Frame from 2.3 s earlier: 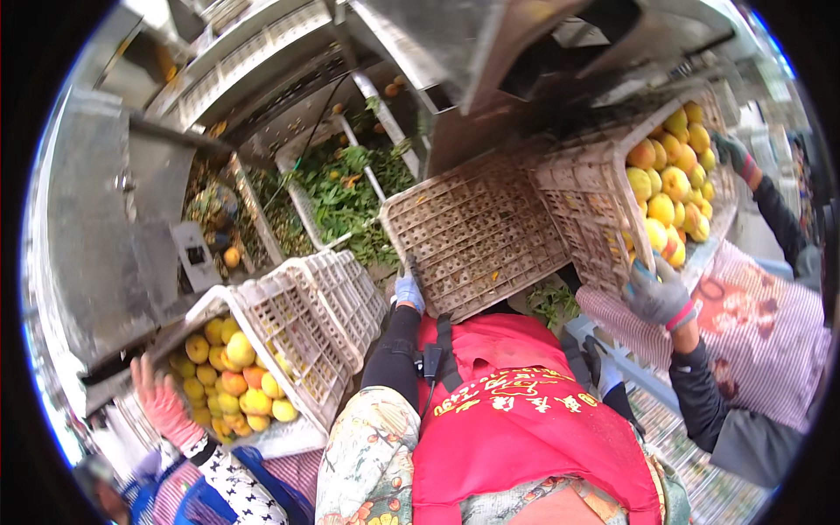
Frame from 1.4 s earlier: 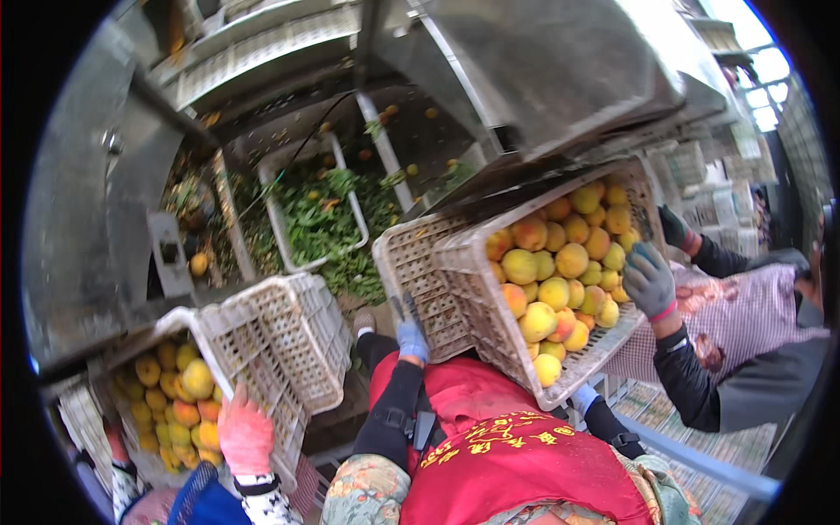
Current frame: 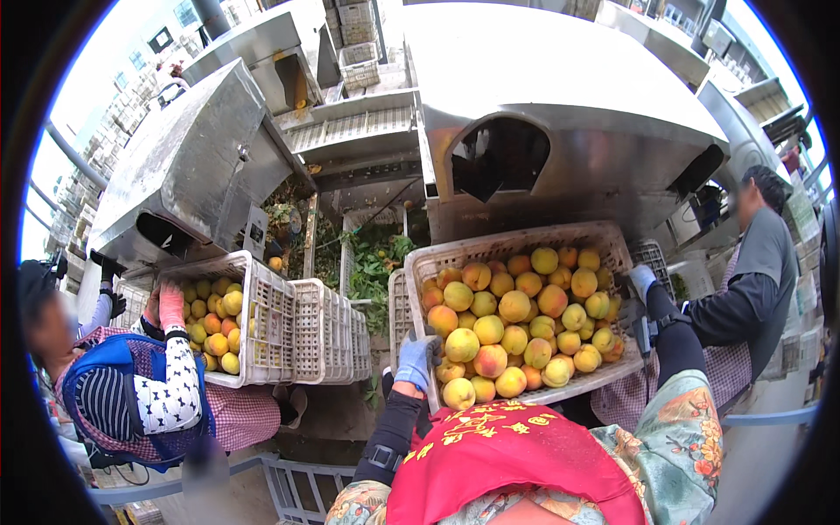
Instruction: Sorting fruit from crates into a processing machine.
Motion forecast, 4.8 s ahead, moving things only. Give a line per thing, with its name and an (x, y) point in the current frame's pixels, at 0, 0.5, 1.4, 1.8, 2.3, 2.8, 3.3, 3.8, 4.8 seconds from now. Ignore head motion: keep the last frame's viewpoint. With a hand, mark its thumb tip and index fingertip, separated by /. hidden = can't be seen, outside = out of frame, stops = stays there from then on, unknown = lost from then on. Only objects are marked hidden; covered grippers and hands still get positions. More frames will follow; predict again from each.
beige crate of peaches: (522, 319) (523, 322) (540, 327) (525, 309) (527, 312) (516, 307) (483, 312) (475, 317) (506, 318)
empty gray lattice crate: (650, 269) (650, 269) (650, 269) (650, 269) (650, 269) (650, 269) (650, 269) (624, 305) (645, 327)
left hand: (434, 339)/(428, 332) (396, 348)/(392, 339) (348, 320)/(346, 323) (327, 308)/(322, 308) (334, 302)/(331, 304) (331, 305)/(327, 305) (366, 316)/(359, 306) (343, 321)/(345, 326) (387, 322)/(374, 316)
right hand: (616, 277)/(624, 276) (602, 290)/(608, 297) (588, 276)/(581, 277) (591, 266)/(586, 265) (589, 260)/(588, 257) (591, 258)/(586, 258) (632, 280)/(623, 277) (597, 348)/(591, 361) (657, 389)/(653, 386)

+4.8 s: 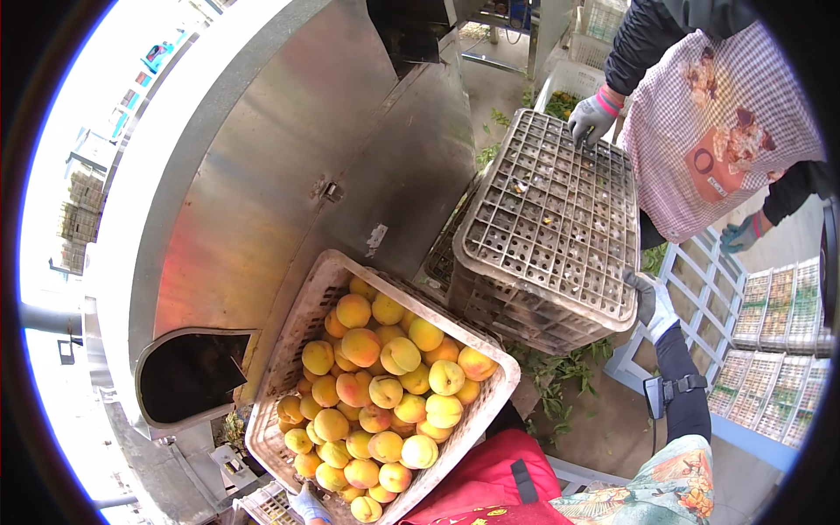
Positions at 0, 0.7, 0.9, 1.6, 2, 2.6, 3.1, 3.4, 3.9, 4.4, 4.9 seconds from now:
beige crate of peaches: (374, 394) (380, 397) (371, 396) (335, 382) (332, 386) (349, 379) (349, 380) (352, 388) (357, 401) (350, 404) (378, 407)
empty gray lattice crate: (551, 223) (620, 313) (614, 332) (593, 334) (597, 322) (592, 286) (587, 287) (588, 267) (529, 232) (509, 243) (481, 272)
left hand: (306, 474)/(302, 470) (303, 480)/(307, 475) (299, 483)/(308, 481) (291, 487)/(292, 484) (292, 489)/(293, 483) (289, 482)/(296, 478) (291, 481)/(297, 476) (289, 488)/(294, 481) (289, 495)/(296, 491) (285, 497)/(284, 493) (298, 488)/(304, 485)
right hand: (635, 276)/(627, 274) (676, 367)/(677, 363) (668, 380)/(668, 377) (622, 392)/(620, 390) (628, 378)/(627, 372) (629, 341)/(629, 337) (627, 329)/(626, 328) (632, 306)/(630, 303) (564, 287)/(566, 284) (524, 309)/(521, 303) (550, 377)/(553, 378)

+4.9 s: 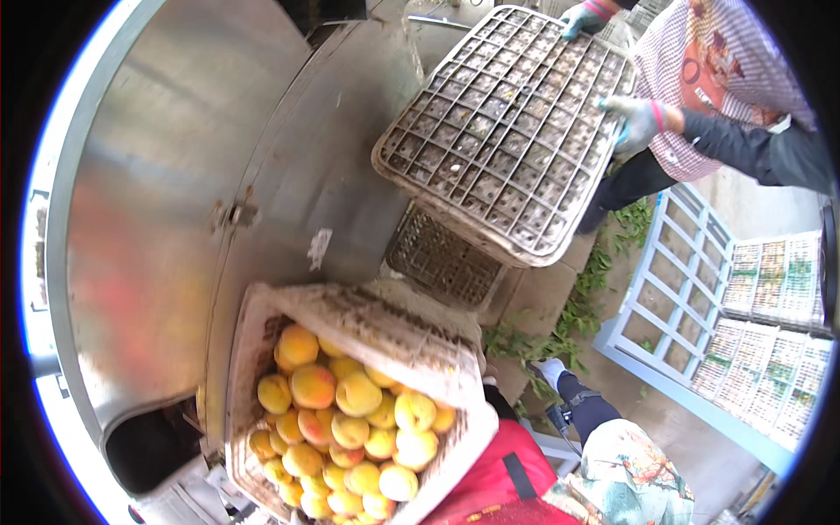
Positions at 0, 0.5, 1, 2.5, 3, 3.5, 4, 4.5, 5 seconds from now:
beige crate of peaches: (352, 413) (340, 413) (306, 399) (299, 396) (297, 394) (313, 409) (293, 400) (350, 411) (282, 487)
left hand: (289, 508)/(295, 503) (271, 518)/(263, 514) (264, 497)/(262, 498) (271, 517)/(268, 511) (283, 516)/(262, 504) (290, 517)/(265, 503) (266, 512)/(262, 502) (277, 502)/(264, 499) (337, 471)/(281, 446)
right hand: (528, 364)/(531, 364) (549, 368)/(550, 374) (520, 379)/(520, 387) (473, 292)/(463, 270) (478, 259)/(493, 218) (488, 257)/(496, 223) (475, 271)/(486, 227) (571, 223)/(566, 170) (356, 357)/(315, 285)

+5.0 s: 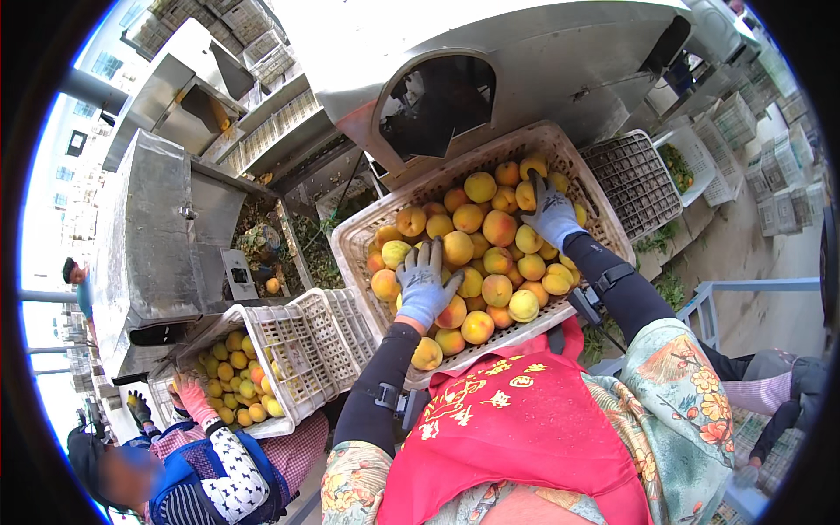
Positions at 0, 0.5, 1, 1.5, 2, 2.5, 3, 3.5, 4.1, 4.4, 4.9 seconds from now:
yellow peach: (529, 194) (512, 192) (439, 176) (421, 136) hidden hidden hidden hidden hidden hidden hidden
yellow peach: hidden (438, 234) (411, 251) (405, 248) (413, 212) (426, 184) (417, 114) hidden hidden hidden hidden
yellow peach: hidden hidden (449, 262) (433, 271) (422, 256) (436, 242) (430, 216) (430, 199) (421, 131) hidden hidden
left hand: (459, 277)/(437, 239) (445, 237)/(435, 221) (381, 261)/(432, 227) (369, 254)/(426, 231) (398, 224)/(418, 216) (430, 216)/(427, 187) (406, 202)/(426, 185) (447, 221)/(424, 185) (444, 261)/(436, 232) (432, 305)/(448, 267) (449, 249)/(439, 230)
right hand: (524, 217)/(533, 171) (506, 212)/(515, 176) (427, 208)/(448, 145) (418, 156)/(430, 108) (415, 246)/(412, 186) (417, 218)/(444, 148) (412, 133)/(428, 86) (422, 232)/(447, 165) (418, 149)/(435, 100) (435, 179)/(434, 138) (459, 229)/(458, 187)

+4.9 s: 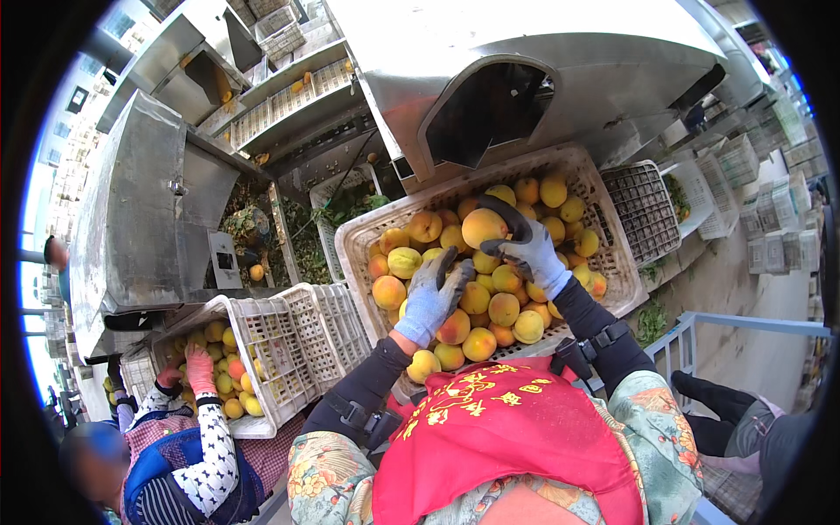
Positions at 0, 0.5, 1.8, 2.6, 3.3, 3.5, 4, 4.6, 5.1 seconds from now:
orange-yellow peach: (484, 228) (476, 196) hidden hidden hidden hidden hidden hidden hidden
yellow peach: hidden hidden (438, 239) (445, 227) (469, 144) hidden hidden hidden hidden
red-orange peach: hidden hidden hidden (516, 241) (516, 241) (516, 241) (512, 238) (489, 171) (468, 98)
yellow peach: hidden hidden hidden hidden hidden hidden (447, 263) (433, 214) (443, 224)
left hand: (471, 271)/(458, 249) (458, 218)/(438, 183) (479, 254)/(455, 214) (426, 226)/(438, 207) (444, 301)/(442, 267) (430, 332)/(446, 301) (443, 259)/(454, 246) (394, 214)/(441, 192) (406, 215)/(444, 199)
right hand: (487, 252)/(488, 207) (462, 225)/(489, 160) (481, 258)/(504, 178) (454, 142)/(477, 90) (458, 164)/(487, 110) (464, 124)/(491, 80) (506, 259)/(520, 212) (474, 208)/(512, 146) (454, 147)/(486, 88)

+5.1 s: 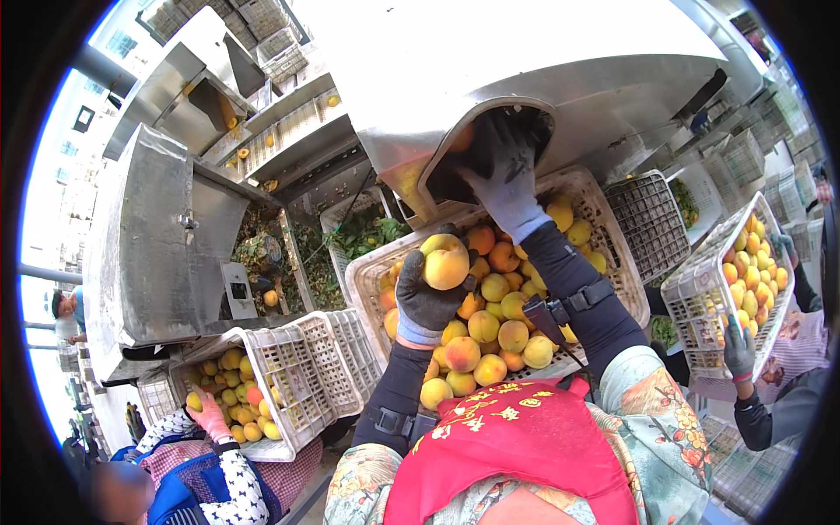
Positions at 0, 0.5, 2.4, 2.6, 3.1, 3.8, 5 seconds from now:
yellow peach: (445, 262) (471, 206) hidden hidden hidden hidden hidden
red-blushed yellow peach: hidden hidden (445, 267) (472, 235) (466, 129) hidden hidden
yellow peach: hidden hidden hidden hidden hidden (421, 282) (459, 233)
left hand: (408, 257)/(444, 237) (465, 293)/(457, 266) (413, 258)/(447, 240) (440, 228)/(460, 215) (452, 312)/(446, 272) (400, 284)/(443, 263) (452, 254)/(432, 205)
right hand: (450, 185)/(479, 122) (462, 233)/(492, 165) (453, 296)/(458, 215) (459, 276)/(493, 199) (460, 152)/(483, 109) (454, 293)/(460, 232) (451, 265)/(470, 199)

